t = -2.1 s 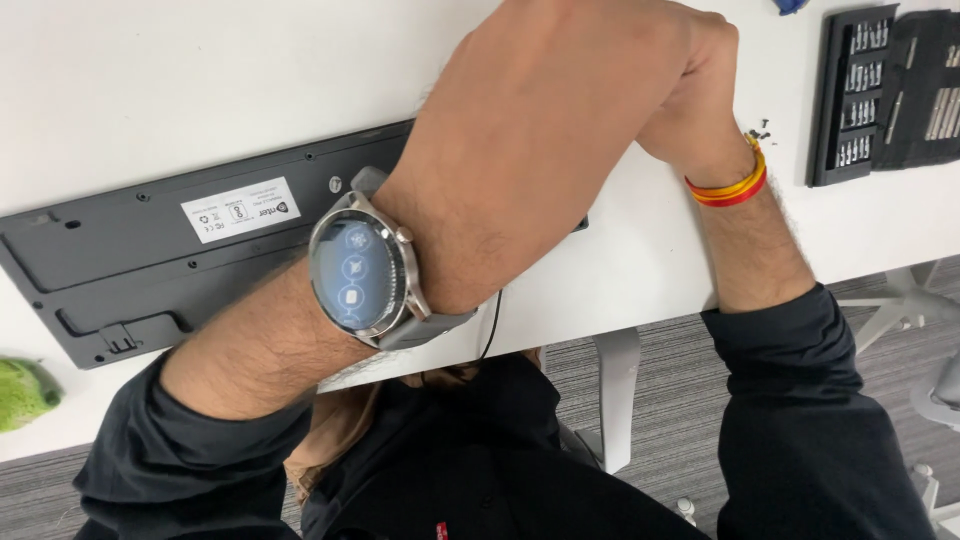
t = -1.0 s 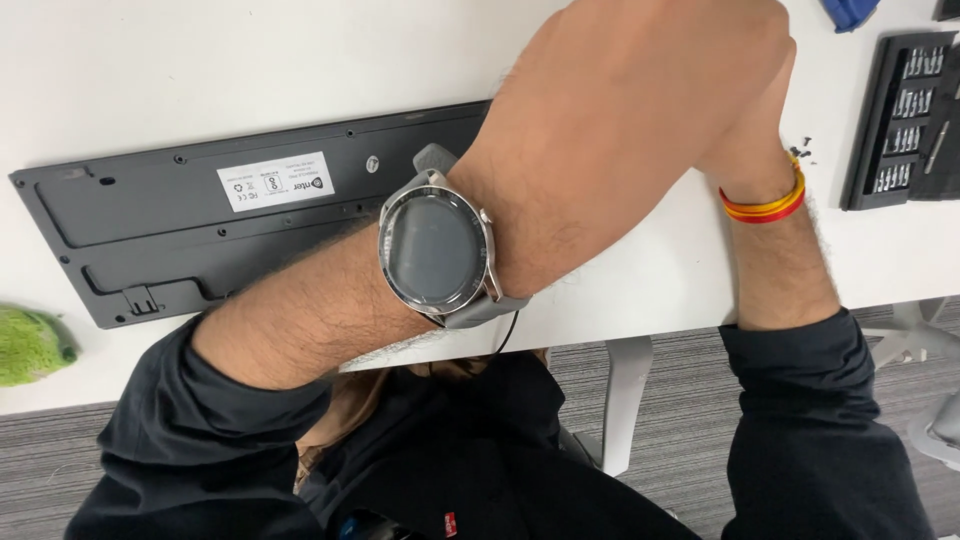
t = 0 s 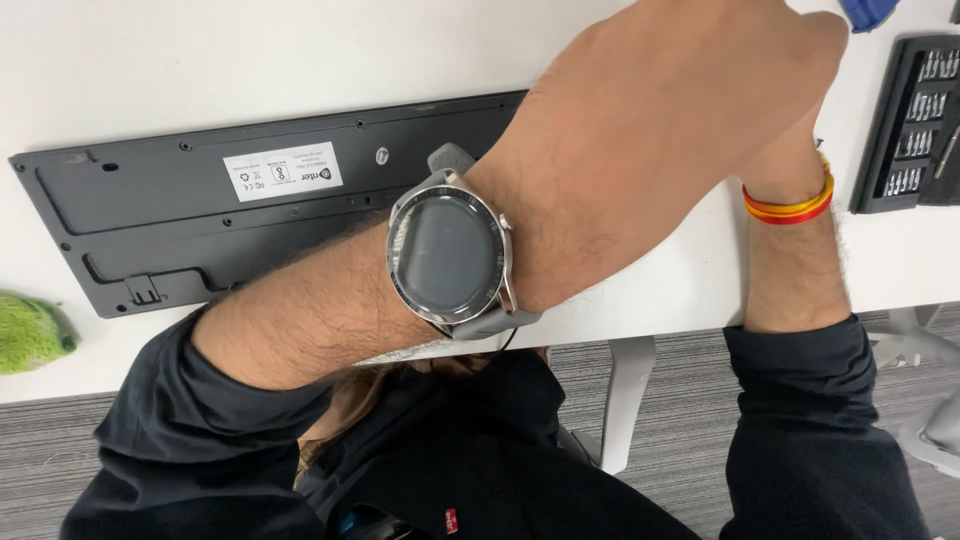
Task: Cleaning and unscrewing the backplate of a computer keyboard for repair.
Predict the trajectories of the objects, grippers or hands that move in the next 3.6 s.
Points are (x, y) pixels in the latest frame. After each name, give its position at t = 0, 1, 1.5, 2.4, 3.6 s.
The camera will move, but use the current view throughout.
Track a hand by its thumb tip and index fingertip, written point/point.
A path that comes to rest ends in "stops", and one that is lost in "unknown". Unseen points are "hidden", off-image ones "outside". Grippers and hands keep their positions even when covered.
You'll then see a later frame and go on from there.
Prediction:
silver precision screwdriver: hidden (724, 33) (782, 7) outside (370, 194)
left hand: (577, 84)/(596, 57) (572, 74)/(571, 77) (577, 73)/(575, 80) (177, 85)/(179, 74) (239, 155)/(242, 145)
right hand: (678, 62)/(705, 65) (675, 63)/(709, 30) (731, 36)/outside outside/(951, 126) (341, 214)/(366, 162)

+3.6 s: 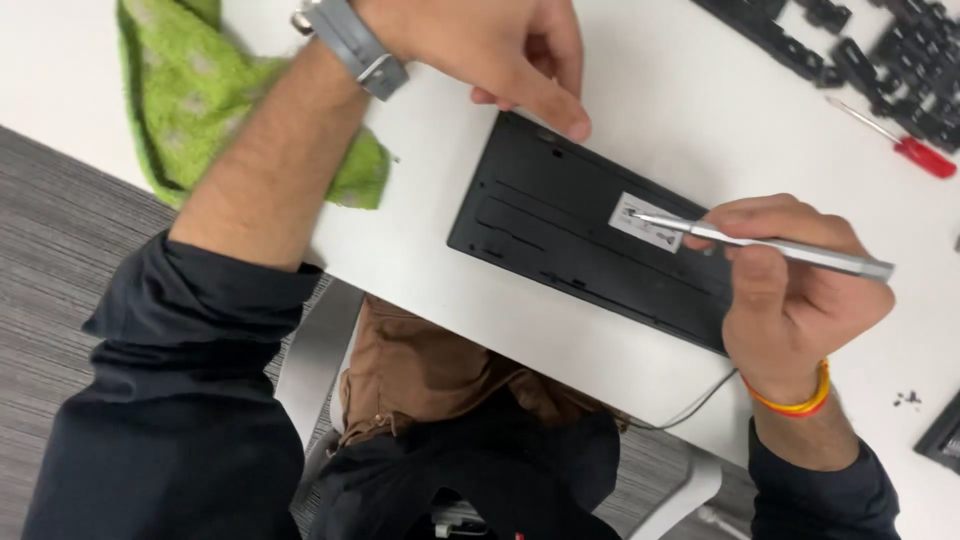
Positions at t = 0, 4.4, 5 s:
silver precision screwdriver: (765, 246) (552, 47) (586, 27)
right hand: (757, 249)/(744, 216) (505, 73)/(545, 31) (528, 52)/(565, 13)

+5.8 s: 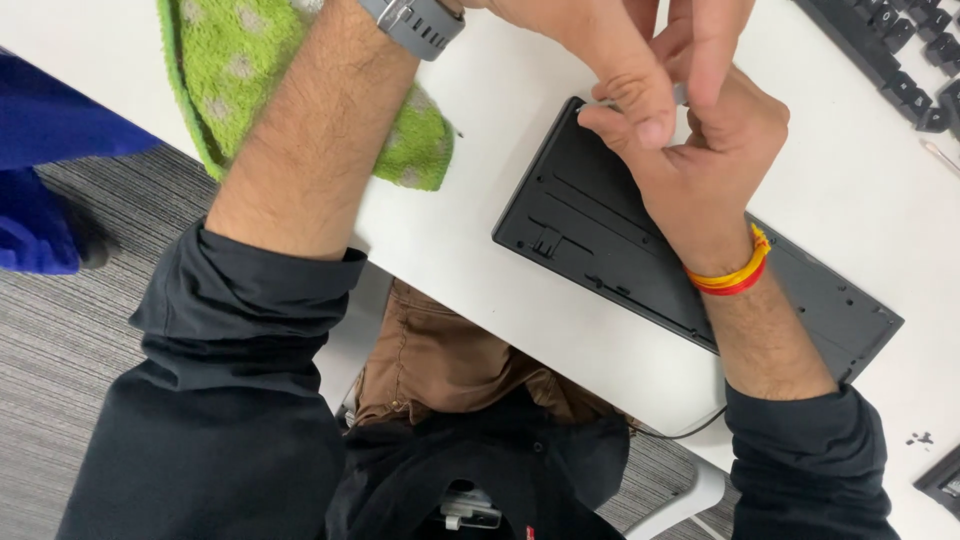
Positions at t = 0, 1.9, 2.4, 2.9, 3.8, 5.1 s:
silver precision screwdriver: (638, 99) (633, 105) (624, 121) (660, 91) (665, 125) (659, 116)
right hand: (589, 114)/(624, 88) (597, 120)/(613, 100) (594, 141)/(621, 105) (611, 102)/(655, 90) (629, 109)/(661, 88) (635, 102)/(658, 69)

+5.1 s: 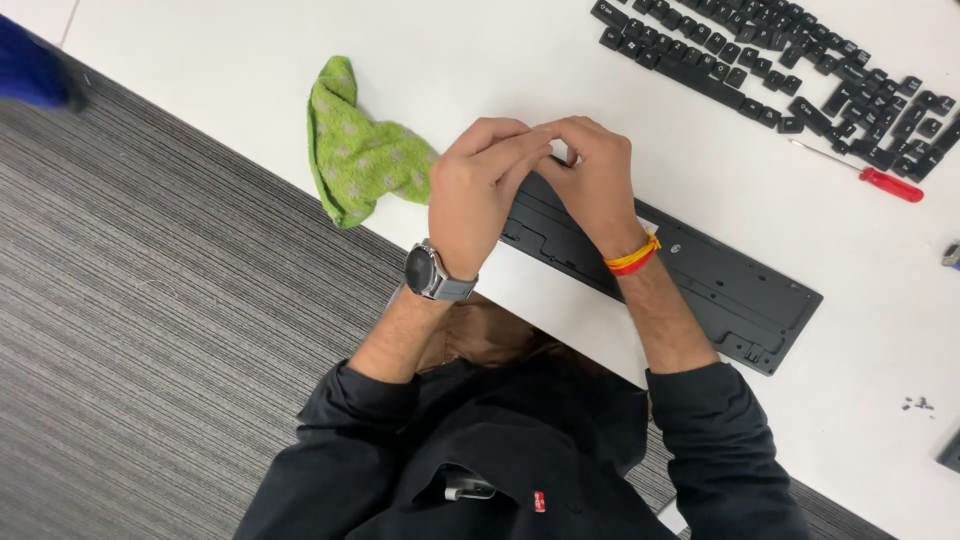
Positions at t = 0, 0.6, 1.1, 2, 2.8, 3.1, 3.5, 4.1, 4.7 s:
silver precision screwdriver: (531, 150) (527, 140) (519, 143) (525, 141) (525, 135) (521, 130) (518, 138) (515, 140) (519, 147)
left hand: (540, 151)/(544, 129) (537, 135)/(541, 114) (538, 142)/(541, 110) (538, 134)/(546, 111) (529, 135)/(535, 90) (539, 138)/(533, 102) (534, 136)/(531, 106) (533, 140)/(530, 111) (546, 150)/(540, 101)

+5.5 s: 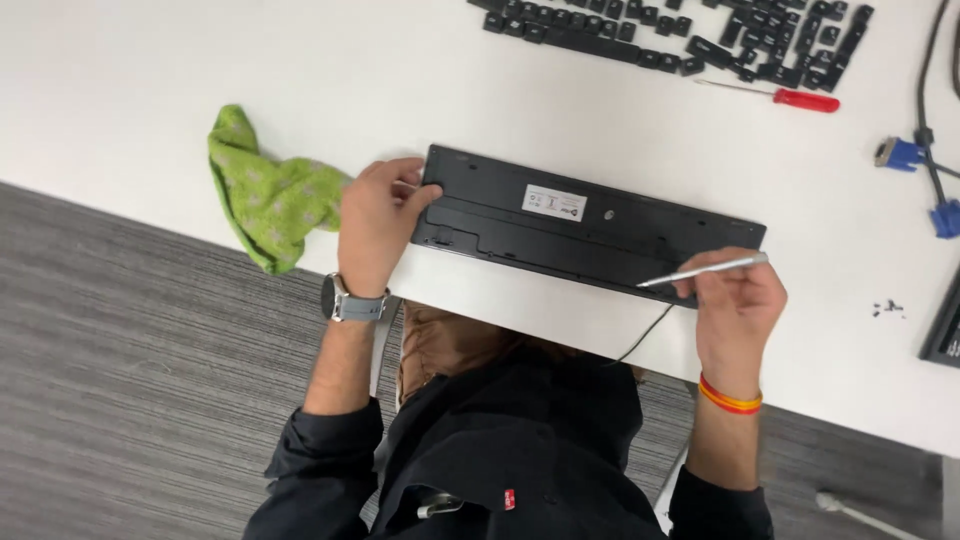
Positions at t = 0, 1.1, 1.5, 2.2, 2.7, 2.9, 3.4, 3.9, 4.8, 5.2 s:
silver precision screwdriver: (705, 270) (955, 380) (956, 371) (937, 344) (534, 236) (482, 226) (481, 224) (481, 226) (474, 225) (458, 227)
left hand: (440, 193)/(425, 164) (424, 196)/(430, 174) (421, 195)/(427, 175) (424, 211)/(422, 182) (413, 230)/(411, 202) (415, 239)/(405, 211) (415, 238)/(411, 220) (416, 242)/(414, 220) (417, 247)/(417, 229) (417, 245)/(414, 228)
right hand: (699, 272)/(703, 265) outside (958, 374)/outside (938, 348)/(946, 349) (546, 238)/(557, 224) (485, 232)/(497, 218) (484, 229)/(494, 216) (483, 230)/(494, 217) (474, 233)/(485, 217) (457, 234)/(461, 217)

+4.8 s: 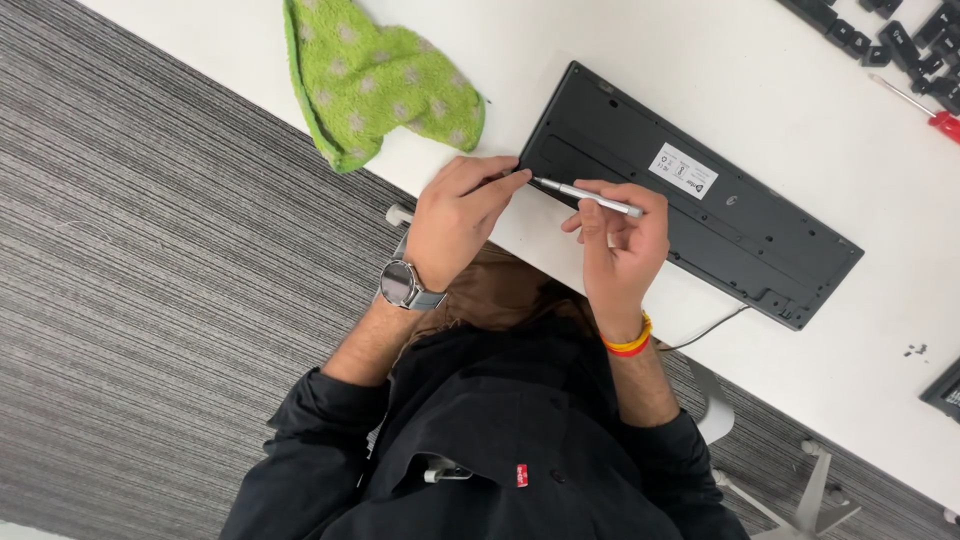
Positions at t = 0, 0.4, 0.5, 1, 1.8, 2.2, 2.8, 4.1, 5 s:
silver precision screwdriver: (590, 197) (580, 194) (583, 194) (569, 189) (524, 167) (530, 164) (536, 160) (534, 153) (525, 156)
left hand: (509, 191)/(525, 172) (511, 189)/(522, 170) (511, 189)/(522, 169) (512, 187)/(522, 168) (529, 171)/(534, 149) (531, 169)/(534, 129) (540, 175)/(544, 98) (522, 152)/(535, 93) (527, 166)/(521, 112)
right hand: (585, 206)/(607, 194) (573, 201)/(591, 185) (574, 199)/(590, 184) (563, 195)/(576, 180) (568, 188)/(564, 161) (539, 172)/(563, 168) (566, 172)/(569, 165) (573, 181)/(567, 172) (540, 163)/(576, 167)

